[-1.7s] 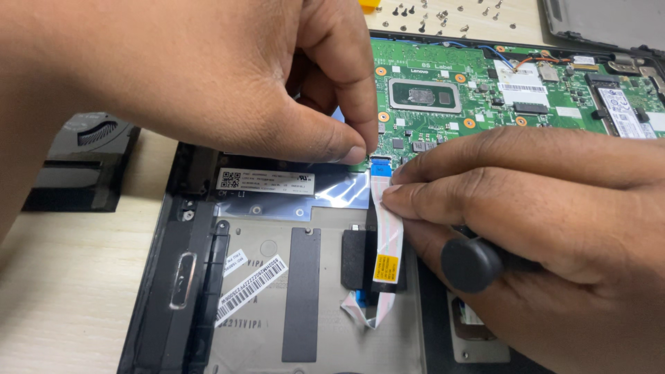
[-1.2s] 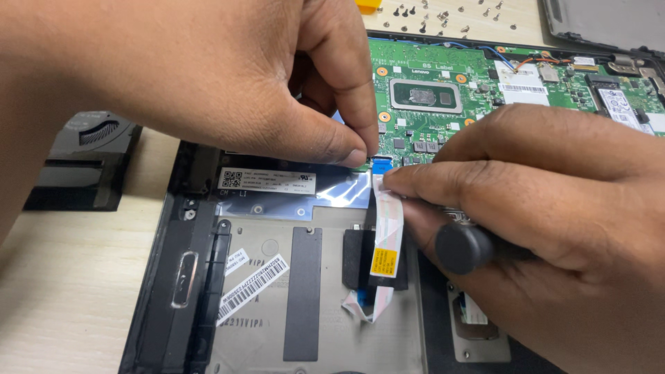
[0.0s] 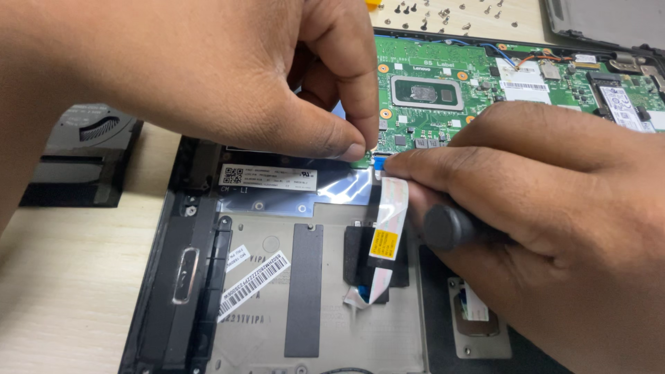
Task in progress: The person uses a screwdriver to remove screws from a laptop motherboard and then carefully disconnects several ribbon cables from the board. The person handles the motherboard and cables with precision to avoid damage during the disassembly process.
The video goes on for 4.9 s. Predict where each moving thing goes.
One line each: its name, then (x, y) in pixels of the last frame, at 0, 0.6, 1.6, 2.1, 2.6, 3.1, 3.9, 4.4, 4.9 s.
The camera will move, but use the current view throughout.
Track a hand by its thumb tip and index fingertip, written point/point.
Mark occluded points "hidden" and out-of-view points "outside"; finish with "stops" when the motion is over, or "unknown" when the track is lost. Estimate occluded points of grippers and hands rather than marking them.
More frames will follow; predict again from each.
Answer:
black-handled screwdriver: (455, 226) (460, 213) (458, 216) (457, 217) (451, 232) (488, 224) (496, 231) (486, 251) (464, 241)
white ribbon cable with blue ends and yellow label: (389, 223) (392, 227) (396, 228) (396, 229) (394, 230) (409, 239) (387, 245) (374, 239) (364, 243)
left hand: (356, 154)/(346, 139) (353, 160)/(346, 145) (351, 155)/(353, 142) (343, 150)/(358, 145) (325, 159)/(332, 149) (336, 182)/(353, 161) (349, 148)/(342, 126) (338, 150)/(332, 135) (349, 198)/(325, 145)
right hand: (404, 215)/(396, 169) (407, 196)/(407, 164) (403, 202)/(404, 165) (412, 211)/(404, 169) (415, 207)/(404, 168) (447, 189)/(415, 151) (400, 211)/(391, 175) (398, 219)/(395, 192) (392, 223)/(376, 170)

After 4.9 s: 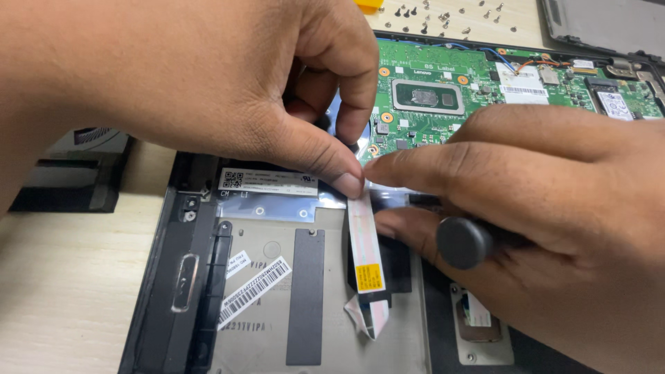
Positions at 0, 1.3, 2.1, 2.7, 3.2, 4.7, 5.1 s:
black-handled screwdriver: (468, 242) (517, 305) (490, 305) (492, 253) (484, 246) (473, 230) (470, 230)
white ribbon cable with blue ends and yellow label: (365, 243) (414, 261) (421, 262) (421, 234) (415, 232) (405, 232) (405, 231)
left hand: (349, 197)/(325, 143) (391, 189)/(359, 213) (380, 146)/(353, 135) (380, 155)/(355, 139) (382, 150)/(360, 133) (348, 155)/(351, 144) (354, 156)/(352, 151)
right hand: (394, 223)/(378, 169) (414, 243)/(391, 188) (402, 254)/(389, 199) (409, 197)/(406, 168) (409, 194)/(404, 158) (394, 198)/(400, 163) (401, 200)/(399, 164)

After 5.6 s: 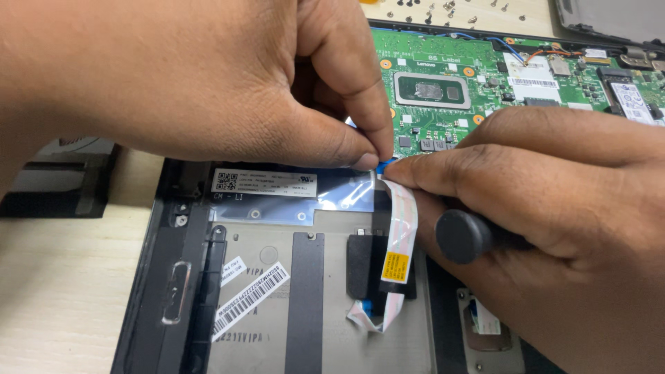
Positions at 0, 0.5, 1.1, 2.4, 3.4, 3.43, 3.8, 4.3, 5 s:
black-handled screwdriver: (470, 236) (471, 233) (482, 250) (490, 255) (476, 238) (475, 236) (468, 236) (466, 230) (463, 231)
white ribbon cable with blue ends and yellow label: (401, 237) (403, 236) (413, 238) (414, 241) (392, 233) stops
left hand: (353, 165)/(356, 153) (349, 171)/(357, 145) (354, 171)/(363, 153) (355, 177)/(357, 150) (351, 155)/(347, 137) (350, 156)/(348, 139) (343, 159)/(344, 147) (346, 164)/(348, 148) (349, 172)/(346, 157)
right hand: (400, 204)/(400, 164) (401, 205)/(401, 164) (409, 211)/(400, 161) (420, 214)/(402, 165) (406, 213)/(403, 166) (405, 214)/(402, 166) (402, 215)/(401, 165) (398, 197)/(398, 160) (398, 199)/(393, 163)

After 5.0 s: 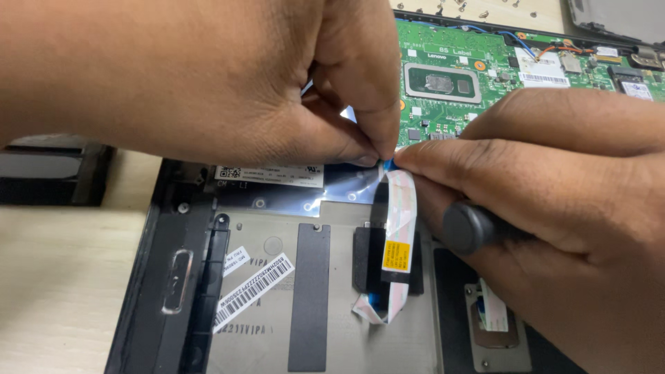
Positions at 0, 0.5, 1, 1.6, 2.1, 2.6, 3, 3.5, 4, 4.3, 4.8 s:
black-handled screwdriver: (474, 226) (486, 243) (553, 65) (482, 64) (472, 72) (472, 84) (468, 83) (469, 86) (468, 86) (463, 90) (470, 78)
left hand: (359, 166)/(356, 152) (349, 180)/(362, 161) (345, 180)/(354, 164) (338, 185)/(352, 154) (335, 182)/(359, 154) (338, 126)/(333, 126) (353, 157)/(304, 123) (368, 156)/(318, 135) (382, 152)/(327, 144) (382, 147)/(333, 139) (387, 152)/(347, 142)
right hand: (408, 195)/(404, 158) (434, 204)/(405, 161) (445, 133)/(464, 122) (416, 151)/(468, 132) (413, 161)/(476, 151) (414, 169)/(478, 159) (409, 170)/(472, 159) (414, 168)/(469, 165) (415, 168)/(464, 165) (415, 167)/(462, 168) (415, 164)/(457, 160)

